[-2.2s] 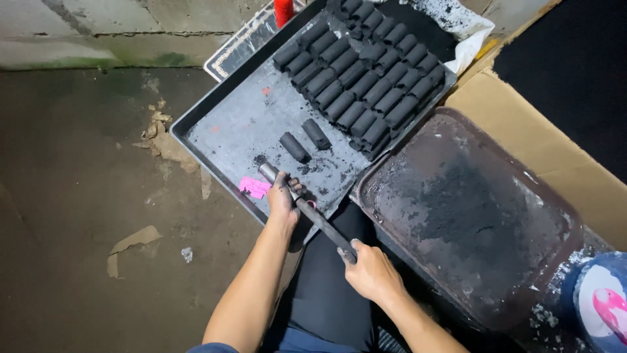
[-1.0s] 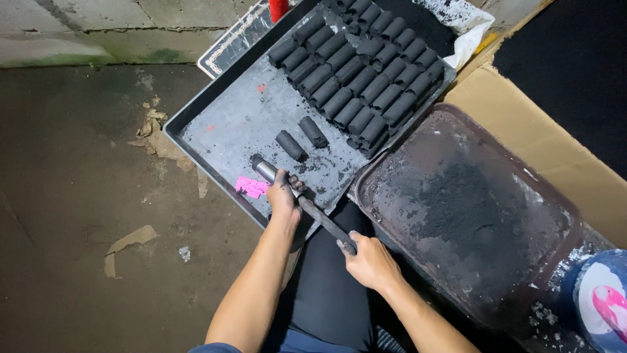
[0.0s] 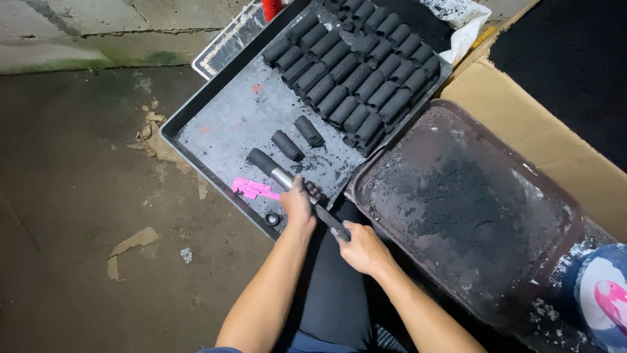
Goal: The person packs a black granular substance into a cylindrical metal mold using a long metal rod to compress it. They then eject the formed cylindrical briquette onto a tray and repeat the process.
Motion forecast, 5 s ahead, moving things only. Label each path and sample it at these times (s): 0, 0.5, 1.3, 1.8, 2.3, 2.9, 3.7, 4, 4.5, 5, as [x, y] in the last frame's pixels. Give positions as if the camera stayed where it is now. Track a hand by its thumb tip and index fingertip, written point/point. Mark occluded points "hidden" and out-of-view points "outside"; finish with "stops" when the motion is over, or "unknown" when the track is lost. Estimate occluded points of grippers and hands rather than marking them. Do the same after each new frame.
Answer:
cylindrical metal mold: [289, 184] [301, 186] [430, 195] [532, 239] [550, 253] [540, 250] stops
long dark metal rod: [323, 214] [322, 201] [427, 218] [503, 270] [532, 283] [521, 281] stops
left hand: [298, 177]/[299, 183] [319, 179]/[311, 190] [460, 210]/[448, 213] [548, 272]/[523, 253] [499, 256]/[487, 244] [284, 192]/[240, 167] [277, 175]/[229, 151] [280, 171]/[228, 151] [271, 160]/[223, 153] [267, 163]/[229, 144]
right hand: [339, 235]/[346, 226] [340, 226]/[345, 215] [437, 257]/[442, 250] [513, 286]/[510, 287] [530, 300]/[540, 300] [502, 296]/[519, 300] stops

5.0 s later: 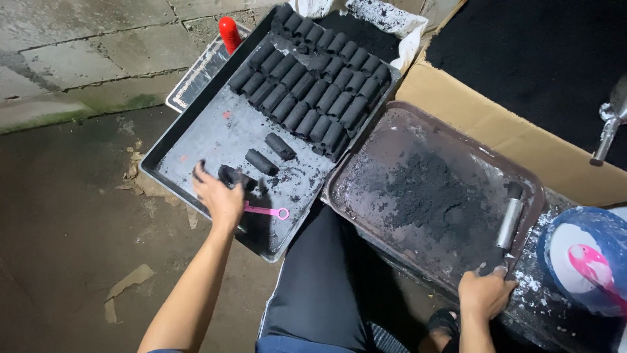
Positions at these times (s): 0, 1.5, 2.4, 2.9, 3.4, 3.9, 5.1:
black cylindrical briquette: [262, 162] [262, 162] [262, 155] [262, 155] [262, 154] [261, 155] [231, 100]
left hand: [240, 177]/[202, 164] [279, 131]/[249, 126] [257, 166]/[276, 156] [258, 172]/[276, 161] [255, 171]/[273, 160] [252, 170]/[273, 155] [227, 108]/[224, 104]

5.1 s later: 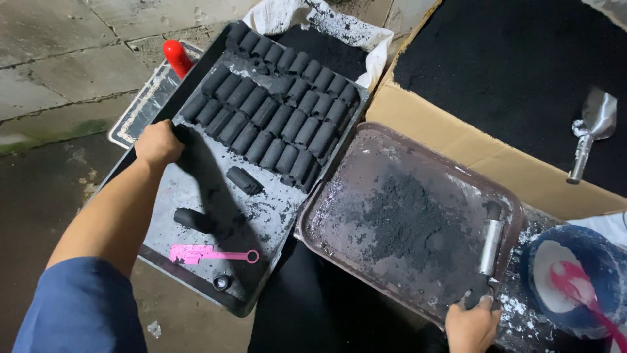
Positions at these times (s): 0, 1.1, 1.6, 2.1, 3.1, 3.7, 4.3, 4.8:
black cylindrical briquette: [244, 180] [244, 180] [244, 180] [243, 179] [247, 176] [208, 176] [187, 140] [189, 141]
left hand: [176, 145]/[172, 140] [172, 128]/[146, 123] [211, 182]/[226, 164] [225, 191]/[253, 178] [231, 194]/[257, 181] [205, 179]/[216, 163] [182, 148]/[181, 134] [197, 145]/[191, 122]

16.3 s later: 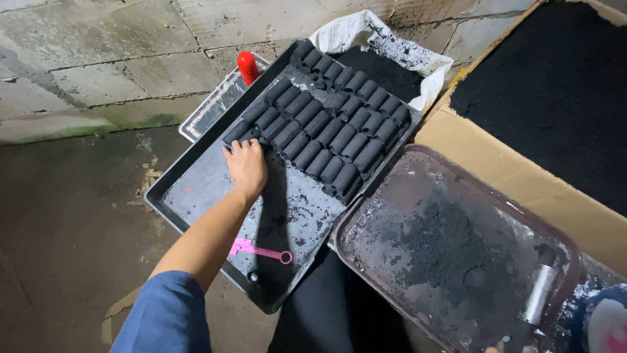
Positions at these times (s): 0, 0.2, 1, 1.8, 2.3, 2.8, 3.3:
left hand: [254, 153]/[254, 147] [256, 153]/[255, 144] [302, 263]/[297, 238] [426, 336]/[419, 295] outside/[451, 317] [492, 341]/[485, 309] [447, 318]/[412, 255]

